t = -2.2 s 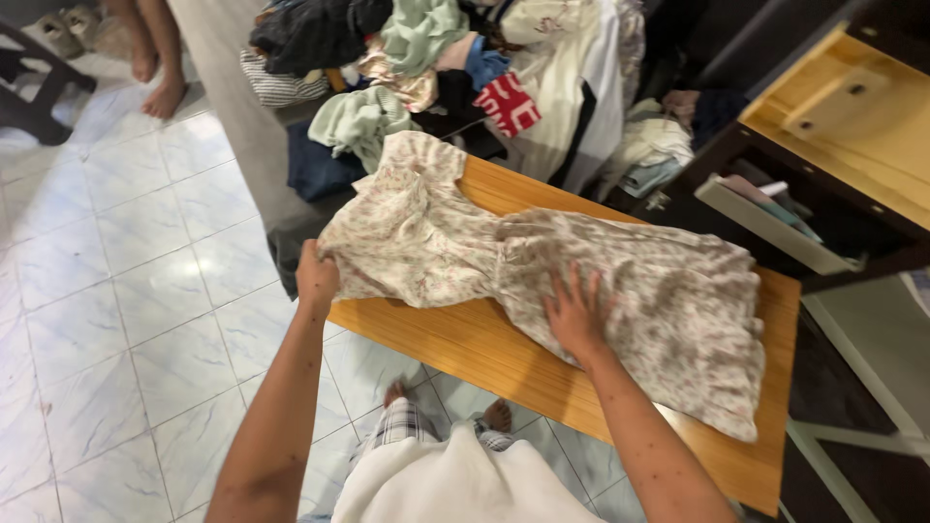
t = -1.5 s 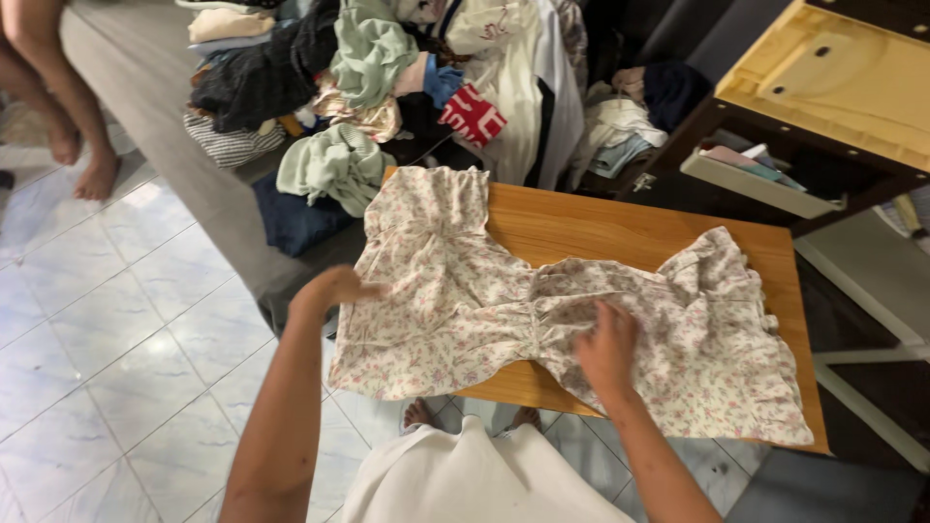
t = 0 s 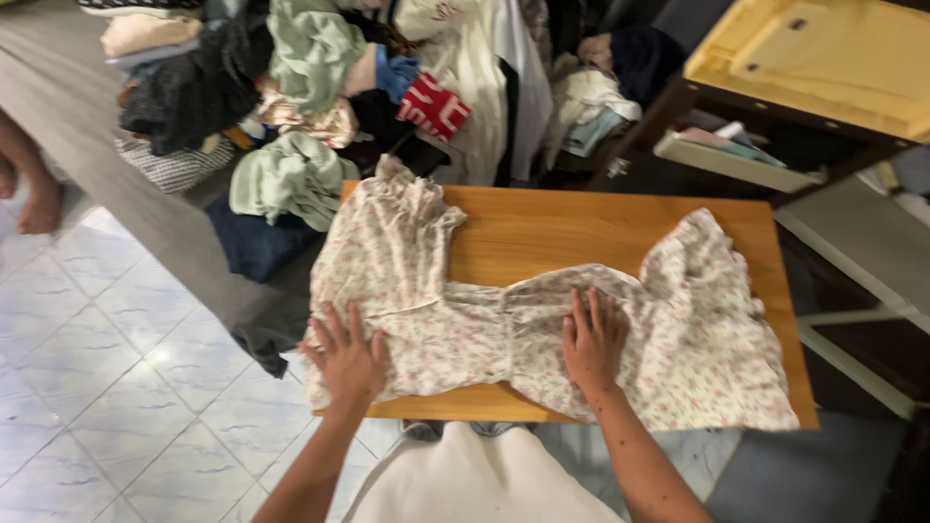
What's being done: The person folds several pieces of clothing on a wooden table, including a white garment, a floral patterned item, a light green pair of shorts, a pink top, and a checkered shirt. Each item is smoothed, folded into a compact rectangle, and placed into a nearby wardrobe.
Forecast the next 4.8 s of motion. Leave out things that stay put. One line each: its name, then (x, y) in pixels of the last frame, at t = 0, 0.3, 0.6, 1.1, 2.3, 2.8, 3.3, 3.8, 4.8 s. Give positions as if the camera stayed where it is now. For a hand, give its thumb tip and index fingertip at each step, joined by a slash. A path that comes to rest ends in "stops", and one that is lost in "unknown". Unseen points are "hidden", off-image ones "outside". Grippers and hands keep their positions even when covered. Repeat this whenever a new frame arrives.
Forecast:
white floral dress: (538, 337) (521, 338) (526, 345) (546, 334) (552, 336) (558, 329) (561, 328) (573, 327) (561, 310)
left hand: (381, 334)/(349, 304) (425, 315)/(423, 294) (506, 345)/(502, 318) (513, 315)/(505, 309) (537, 317)/(529, 305) (525, 292)/(515, 284) (508, 319)/(497, 292) (390, 324)/(376, 293) (384, 233)/(384, 220)
right hand: (570, 321)/(576, 292) (682, 329)/(688, 297) (726, 324)/(727, 295) (825, 308)/(815, 307) (807, 344)/(807, 334) (816, 259)/(826, 256) (737, 295)/(760, 275) (484, 325)/(479, 290) (448, 236)/(447, 221)

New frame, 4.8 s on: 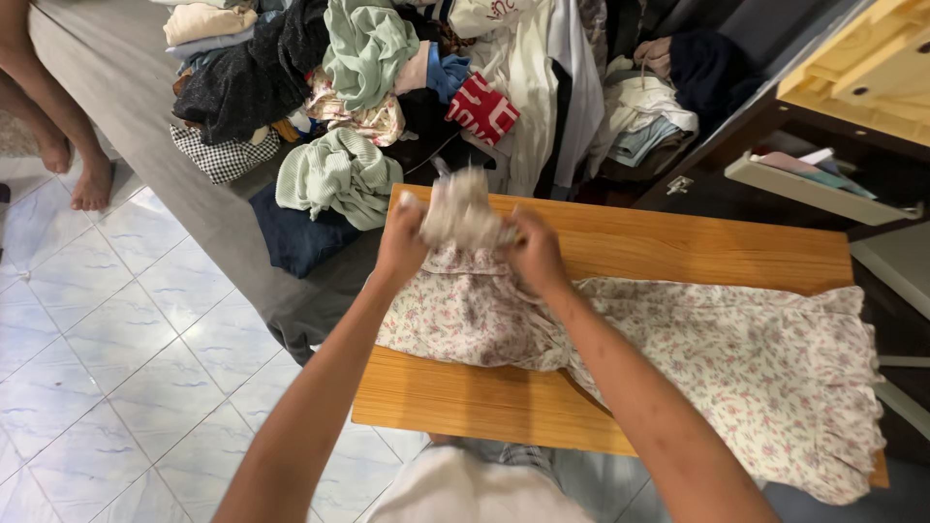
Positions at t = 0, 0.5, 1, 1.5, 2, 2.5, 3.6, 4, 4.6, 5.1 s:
white floral dress: (610, 334) (607, 335) (612, 331) (614, 331) (625, 327) (621, 336) (590, 341) (581, 332) (594, 342) (552, 324)
left hand: (428, 234)/(430, 220) (455, 310)/(452, 286) (649, 408)/(659, 360) (683, 445)/(713, 418) (668, 411)/(663, 396) (675, 358)/(669, 340) (666, 297)/(654, 287) (698, 379)/(707, 337) (684, 330)/(680, 321) (548, 337)/(532, 320)
right hand: (496, 245)/(497, 228) (500, 344)/(471, 312) (722, 377)/(761, 354) (824, 455)/(877, 490) (886, 475)/outside (832, 347)/(915, 336) (673, 425)/(674, 372) (732, 355)/(784, 337) (729, 343)/(727, 316) (621, 343)/(637, 306)

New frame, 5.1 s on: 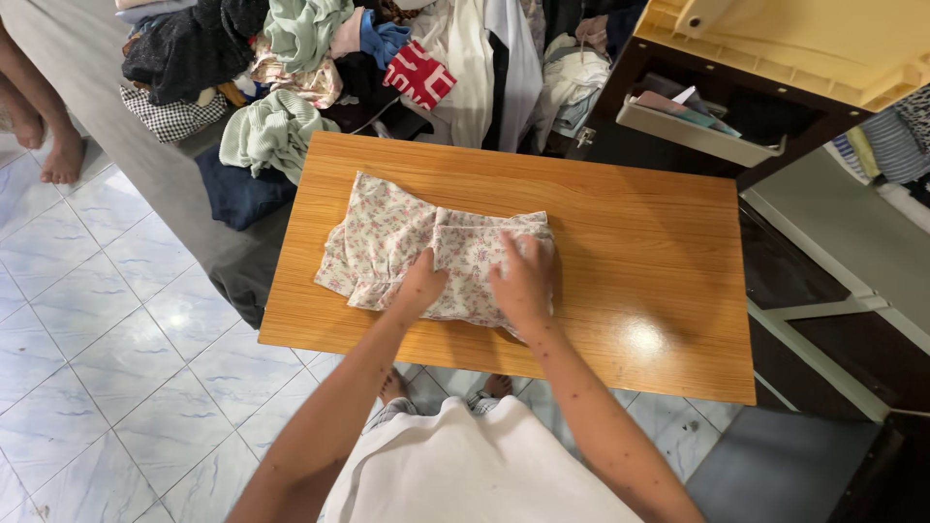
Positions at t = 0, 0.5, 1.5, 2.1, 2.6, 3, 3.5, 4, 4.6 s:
white floral dress: (439, 254) (439, 255) (431, 245) (422, 262) (423, 257) (421, 256) (430, 265) (441, 275) (463, 278)
left hand: (441, 270)/(432, 259) (461, 341)/(490, 308) (400, 293)/(404, 289) (383, 272)/(362, 253) (408, 278)/(382, 250) (380, 305)/(380, 301) (373, 306)/(364, 289) (414, 263)/(391, 250) (449, 248)/(435, 242)
right hand: (493, 266)/(501, 229) (507, 315)/(525, 303) (480, 318)/(483, 278) (461, 251)/(475, 229) (440, 257)/(459, 222) (458, 286)/(466, 289) (457, 313)/(478, 309) (481, 275)/(499, 262) (482, 259)/(491, 270)

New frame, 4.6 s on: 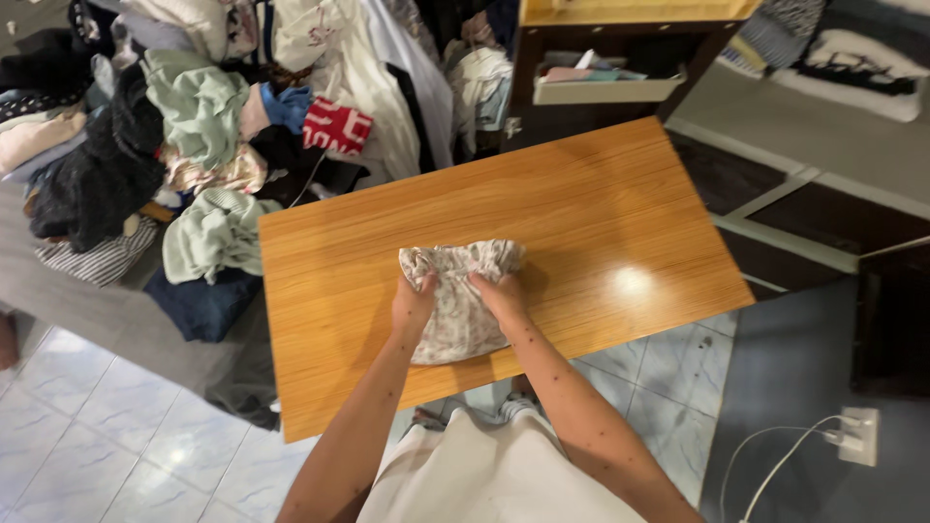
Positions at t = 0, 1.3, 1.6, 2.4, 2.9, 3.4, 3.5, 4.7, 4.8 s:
white floral dress: (459, 301) (774, 179) (789, 159) (756, 31) (728, 33) (737, 8) (731, 4) outside outside
left hand: (436, 277)/(420, 277) (837, 121)/(786, 110) (838, 97)/(805, 74) outside outside outside outside (788, 70)/(777, 68) (779, 100)/(769, 96)
right hand: (471, 277)/(482, 284) (877, 161)/(864, 168) (880, 138)/(903, 140) (818, 2)/outside outside outside outside (794, 81)/(781, 79) (782, 106)/(768, 106)

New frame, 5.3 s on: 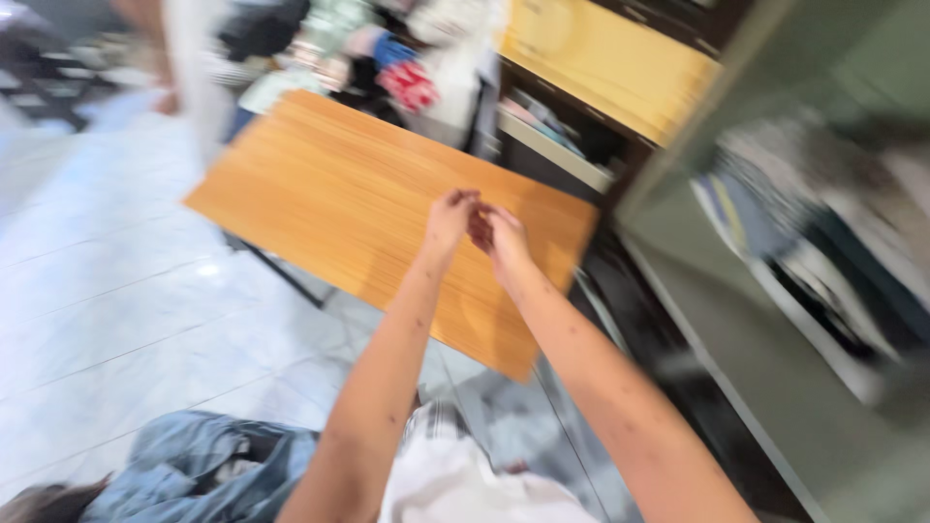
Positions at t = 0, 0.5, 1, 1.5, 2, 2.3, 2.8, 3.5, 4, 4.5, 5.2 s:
light green shorts: (331, 26) (331, 26) (331, 26) (331, 26) (331, 26) (331, 26) (316, 23) (338, 113) (332, 157) (340, 10) (384, 166)
left hand: (473, 200)/(480, 195) (298, 143)/(305, 140) (285, 141)/(292, 143) (325, 118)/(330, 114) (328, 108)/(329, 100) (333, 117)/(333, 107) (328, 110)/(333, 104) (355, 130)/(370, 141) (344, 180)/(364, 133) outside (325, 171)/(335, 159)
right hand: (487, 215)/(477, 206) (372, 155)/(371, 148) (359, 143)/(361, 140) (367, 119)/(371, 118) (373, 90)/(382, 87) (353, 70)/(356, 65) (349, 23)/(343, 25) (348, 150)/(361, 139) (358, 135)/(360, 130) (404, 6)/outside (395, 201)/(418, 186)

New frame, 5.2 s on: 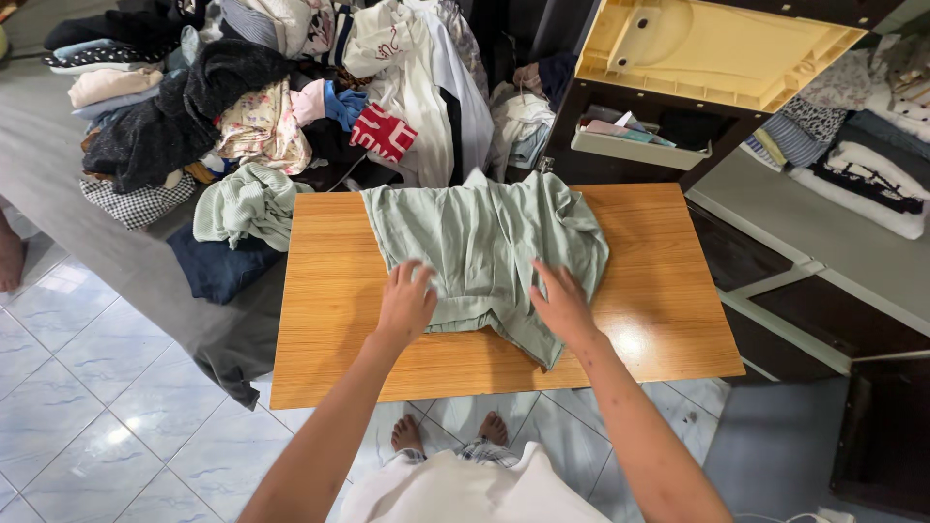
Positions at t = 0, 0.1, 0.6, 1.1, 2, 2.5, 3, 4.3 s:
light green shorts: (487, 259) (484, 261) (477, 283) (488, 281) (507, 297) (475, 303) (447, 278) (478, 297)
left hand: (430, 297)/(431, 279) (441, 291)/(438, 264) (409, 344)/(396, 308) (445, 337)/(438, 292) (490, 411)/(489, 391) (385, 353)/(405, 349) (354, 330)/(324, 315) (439, 309)/(425, 271)
right hand: (532, 291)/(535, 262) (520, 282)/(530, 249) (537, 308)/(562, 277) (580, 325)/(620, 301) (674, 349)/(689, 337) (545, 235)/(544, 237) (458, 276)/(458, 246) (428, 278)/(429, 248)

